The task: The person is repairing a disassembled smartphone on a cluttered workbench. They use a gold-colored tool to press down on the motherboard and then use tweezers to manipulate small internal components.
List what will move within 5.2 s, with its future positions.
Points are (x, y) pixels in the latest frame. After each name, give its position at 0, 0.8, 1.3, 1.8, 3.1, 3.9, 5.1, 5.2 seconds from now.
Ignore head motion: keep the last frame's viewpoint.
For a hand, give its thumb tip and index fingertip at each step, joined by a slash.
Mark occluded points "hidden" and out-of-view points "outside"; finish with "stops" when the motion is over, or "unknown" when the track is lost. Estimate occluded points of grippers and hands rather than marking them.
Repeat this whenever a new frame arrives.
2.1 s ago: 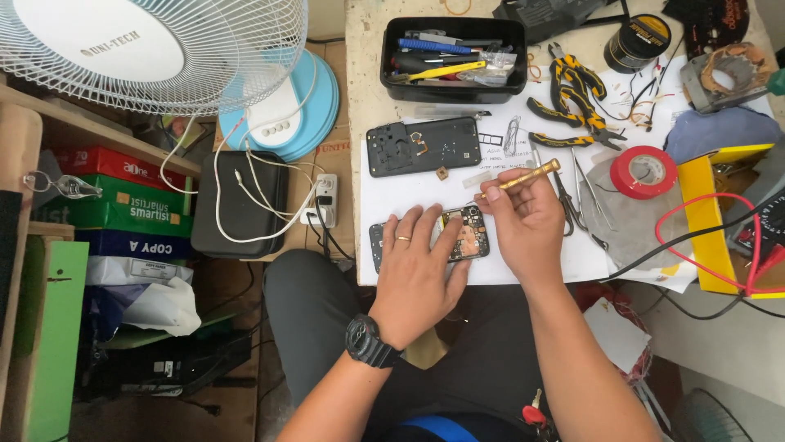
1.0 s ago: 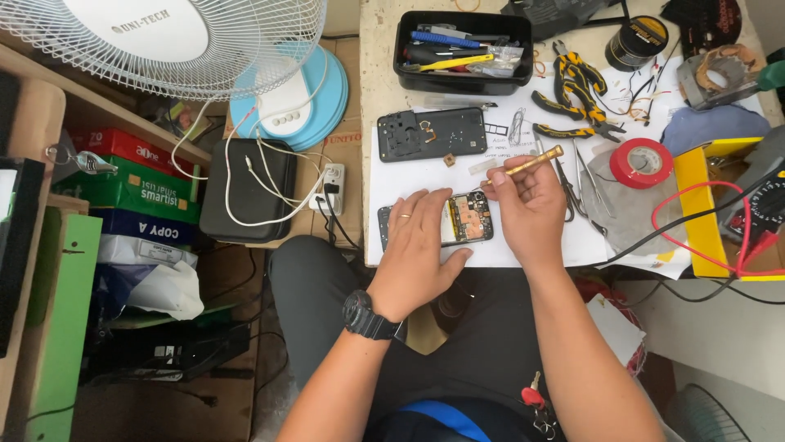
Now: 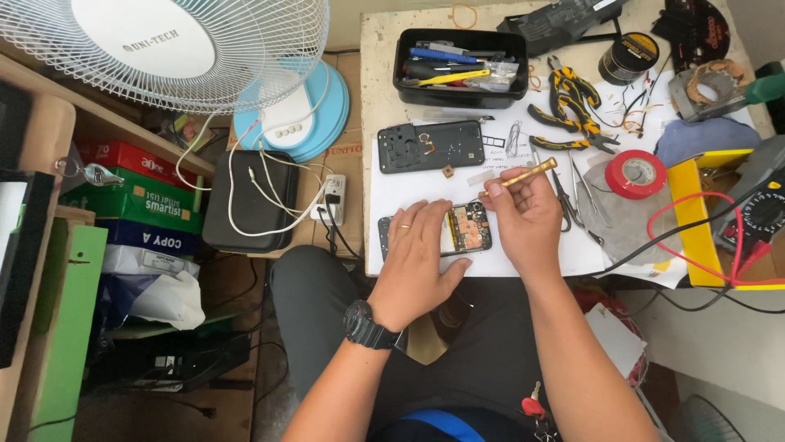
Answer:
gold precision screwdriver: (521, 177) (535, 175) (503, 232) (496, 241) stops
left hand: (463, 264)/(449, 202) (454, 264)/(447, 215) (446, 269)/(450, 247) (447, 268)/(446, 240) (445, 265)/(450, 236) (451, 260)/(453, 236) (450, 257)/(453, 222) (451, 257)/(453, 222)
right hand: (496, 186)/(502, 178) (509, 182)/(512, 175) (490, 233)/(479, 234) (493, 242)/(471, 234) (487, 242)/(474, 231) stops

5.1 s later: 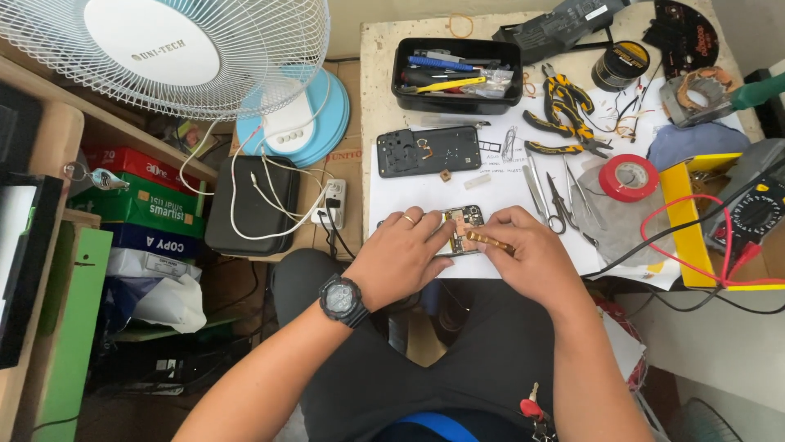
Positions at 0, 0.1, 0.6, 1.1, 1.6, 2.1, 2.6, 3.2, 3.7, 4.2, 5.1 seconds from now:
gold precision screwdriver: (489, 242) (490, 242) (489, 242) (490, 241) (500, 233) (503, 236) (447, 287) (473, 256) (485, 244) stops
left hand: (449, 260)/(451, 226) (449, 260)/(451, 226) (450, 258)/(452, 226) (449, 259)/(453, 224) (442, 278)/(450, 254) (417, 269)/(432, 240) (370, 278)/(384, 259) (386, 290)/(406, 264) (415, 289)/(418, 259) (429, 286)/(436, 256) (444, 289)/(454, 253)
right hand: (484, 246)/(472, 235) (484, 246)/(472, 236) (481, 249)/(469, 236) (485, 247)/(473, 234) (495, 234)/(482, 226) (496, 236)/(484, 229) (454, 308)/(459, 282) (473, 261)/(466, 256) (480, 250)/(481, 244) (477, 249)/(478, 238) (481, 247)/(478, 238)

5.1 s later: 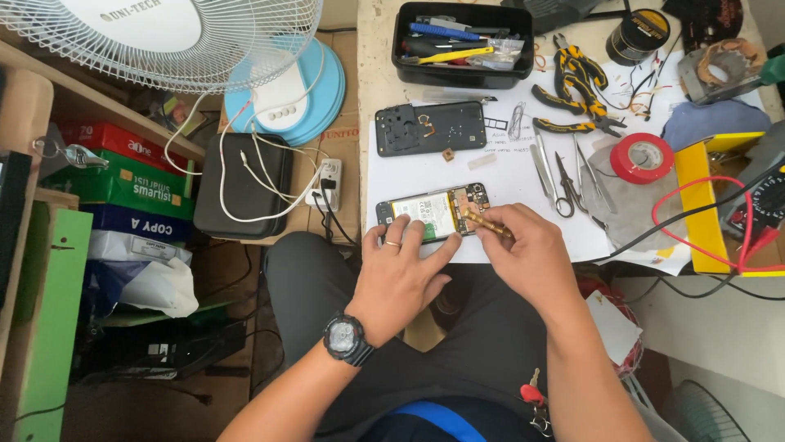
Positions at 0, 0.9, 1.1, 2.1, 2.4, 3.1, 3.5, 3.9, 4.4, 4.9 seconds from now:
gold precision screwdriver: (487, 223) (490, 223) (491, 222) (575, 190) (532, 210) (512, 212) (514, 212) (518, 211) (517, 214) (510, 202)
left hand: (444, 274)/(456, 237) (445, 273)/(464, 231) (446, 274)/(463, 231) (451, 269)/(468, 225) (464, 269)/(473, 229) (463, 270)/(473, 228) (463, 270)/(481, 227) (462, 273)/(482, 225) (461, 272)/(475, 223) (475, 266)/(474, 214)
right hand: (484, 231)/(481, 221) (488, 233)/(483, 221) (487, 233)/(485, 219) (550, 199)/(531, 198) (513, 218)/(514, 207) (500, 223)/(497, 222) (504, 221)/(500, 221) (507, 215)/(499, 211) (508, 218)/(500, 213) (513, 212)/(514, 199)

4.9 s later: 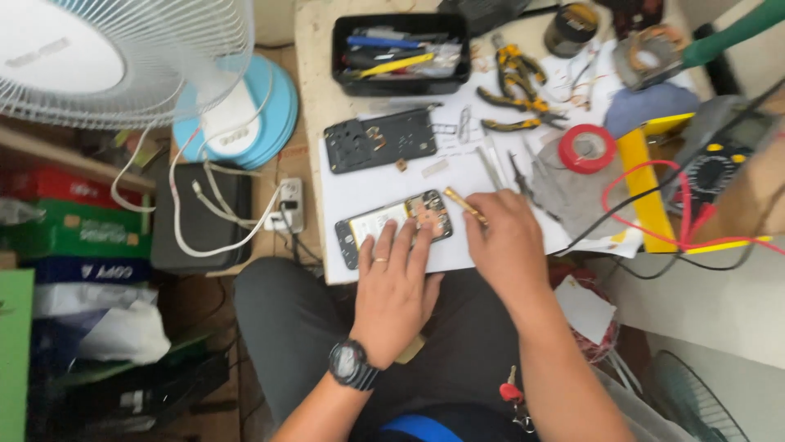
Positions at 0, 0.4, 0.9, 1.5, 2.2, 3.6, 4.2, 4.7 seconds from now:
opened smartphone with exposed battery and motherboard: (394, 228) (394, 229) (395, 228) (395, 226) (397, 228) (369, 222) stops
silver metal tweezers: (488, 171) (488, 171) (478, 167) (489, 173) (484, 200) (437, 235) stops
left hand: (438, 274)/(428, 224) (441, 270)/(428, 227) (457, 278)/(432, 224) (445, 254)/(430, 217) (407, 258)/(410, 206) (396, 249)/(383, 217) stops
right hand: (468, 215)/(468, 203) (527, 192)/(518, 182) (494, 193)/(492, 181) (506, 197)/(498, 184) (474, 223)/(476, 193) (428, 247)/(426, 237) stops

